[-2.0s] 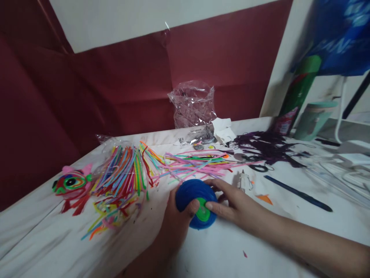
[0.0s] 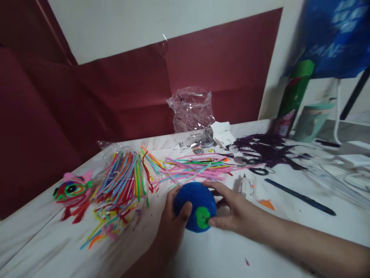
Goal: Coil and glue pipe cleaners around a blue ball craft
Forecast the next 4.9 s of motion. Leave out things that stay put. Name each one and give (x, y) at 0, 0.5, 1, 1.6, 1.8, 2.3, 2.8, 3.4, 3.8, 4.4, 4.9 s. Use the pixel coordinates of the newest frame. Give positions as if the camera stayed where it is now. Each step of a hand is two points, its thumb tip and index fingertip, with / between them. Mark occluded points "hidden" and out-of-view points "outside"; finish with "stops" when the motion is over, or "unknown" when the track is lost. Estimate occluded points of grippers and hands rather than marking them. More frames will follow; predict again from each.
blue ball craft with green tip and clear dome: (195, 206) (201, 215) (201, 218) (199, 217) (201, 218) (198, 208) (201, 213) stops
left hand: (188, 199)/(182, 189) (181, 195)/(183, 195) (171, 191)/(168, 207) (173, 198)/(172, 216) (180, 201)/(178, 202) (199, 217)/(185, 191) (203, 221)/(185, 193) (207, 225)/(184, 192) (206, 227)/(183, 192) (208, 230)/(183, 191) (209, 231)/(185, 193)
right hand: (208, 223)/(200, 188) (214, 249)/(194, 191) (214, 246)/(194, 193) (214, 250)/(194, 192) (213, 247)/(195, 192) (209, 221)/(199, 187) (207, 221)/(198, 191) (206, 220)/(198, 190) (207, 221)/(197, 191) stops

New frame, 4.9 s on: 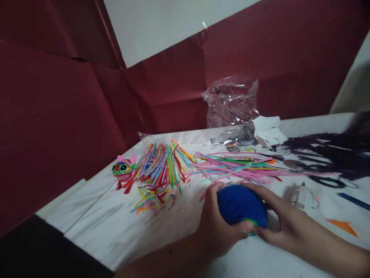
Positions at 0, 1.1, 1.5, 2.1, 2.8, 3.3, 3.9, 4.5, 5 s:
blue ball craft with green tip and clear dome: (242, 208) (241, 205) (236, 204) (234, 195) stops
left hand: (251, 226)/(222, 185) (249, 220)/(221, 183) (238, 207)/(217, 182) (239, 210)/(215, 180) (223, 188)/(215, 181) (232, 199)/(218, 179) (234, 195)/(219, 180) (206, 178)/(203, 176) (249, 231)/(261, 241)
right hand: (249, 219)/(239, 186) (248, 217)/(240, 184) (250, 211)/(243, 185) (251, 201)/(246, 183) (249, 203)/(244, 181) (252, 201)/(245, 176) (250, 203)/(244, 175) (310, 189)/(311, 198) (261, 234)/(271, 239)

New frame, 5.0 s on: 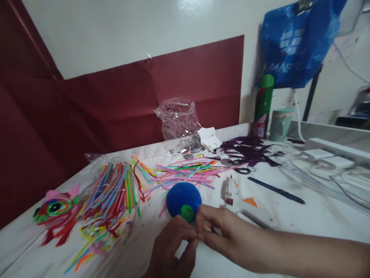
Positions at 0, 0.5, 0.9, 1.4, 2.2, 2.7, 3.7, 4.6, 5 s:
blue ball craft with green tip and clear dome: (184, 202) (184, 202) (184, 202) (184, 202) (184, 202) (184, 204) (189, 218) (186, 214) (186, 205)
left hand: (193, 238)/(200, 244) (182, 233)/(186, 247) (185, 237)/(188, 246) (182, 234)/(183, 246) (170, 222)/(179, 225) (180, 210)/(164, 194) (163, 197)/(187, 198) (185, 245)/(173, 189) (186, 226)/(173, 186)
right hand: (201, 237)/(207, 238) (200, 265)/(210, 266) (202, 265)/(212, 267) (202, 261)/(216, 270) (201, 237)/(206, 247) (202, 206)/(194, 189) (198, 248)/(187, 189) (198, 253)/(189, 183) (196, 233)/(189, 182)

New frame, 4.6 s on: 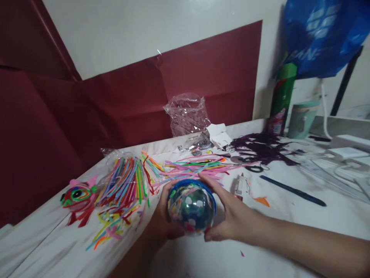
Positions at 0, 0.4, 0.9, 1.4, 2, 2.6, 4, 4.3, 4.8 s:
blue ball craft with green tip and clear dome: (192, 206) (193, 198) (192, 198) (189, 195) (190, 198) (191, 192) (191, 189) (191, 189) (179, 190)
left hand: (191, 234)/(180, 182) (192, 218)/(180, 180) (192, 217)/(178, 180) (193, 216)/(177, 180) (198, 215)/(180, 183) (171, 187)/(179, 187) (187, 202)/(178, 186) (187, 203)/(178, 186) (180, 192)/(168, 183)
right hand: (203, 243)/(196, 177) (202, 225)/(196, 176) (202, 224)/(196, 175) (204, 213)/(199, 186) (205, 208)/(200, 191) (207, 201)/(202, 186) (207, 197)/(205, 186) (207, 196)/(204, 186) (205, 208)/(196, 198)

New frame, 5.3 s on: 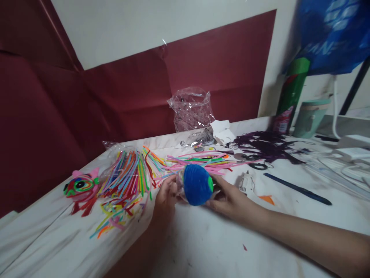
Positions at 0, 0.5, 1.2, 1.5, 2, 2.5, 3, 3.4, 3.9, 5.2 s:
blue ball craft with green tip and clear dome: (195, 185) (189, 191) (189, 193) (188, 195) (192, 197) (195, 201) (196, 203) (194, 208) (187, 203) (183, 198)
left hand: (175, 181)/(178, 176) (193, 199)/(177, 176) (191, 197)/(177, 178) (196, 201)/(179, 179) (196, 205)/(188, 179) (193, 206)/(187, 180) (204, 231)/(193, 183) (194, 232)/(189, 192) (185, 214)/(176, 184) (186, 210)/(173, 179)
right hand: (205, 202)/(201, 178) (207, 204)/(201, 181) (210, 210)/(203, 195) (210, 212)/(204, 200) (213, 214)/(208, 205) (210, 221)/(194, 188) (219, 226)/(198, 188) (221, 214)/(198, 191) (202, 173)/(198, 158) (206, 158)/(206, 161)

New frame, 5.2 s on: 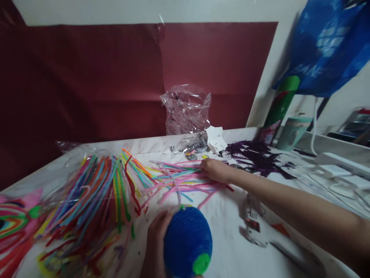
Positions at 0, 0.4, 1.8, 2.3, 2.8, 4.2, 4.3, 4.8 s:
left hand: (191, 261)/(172, 210) (189, 262)/(172, 212) outside/(172, 216) outside/(174, 215) outside/(174, 215) (186, 269)/(171, 214) stops
right hand: (204, 171)/(203, 174) (199, 179)/(200, 180) unknown

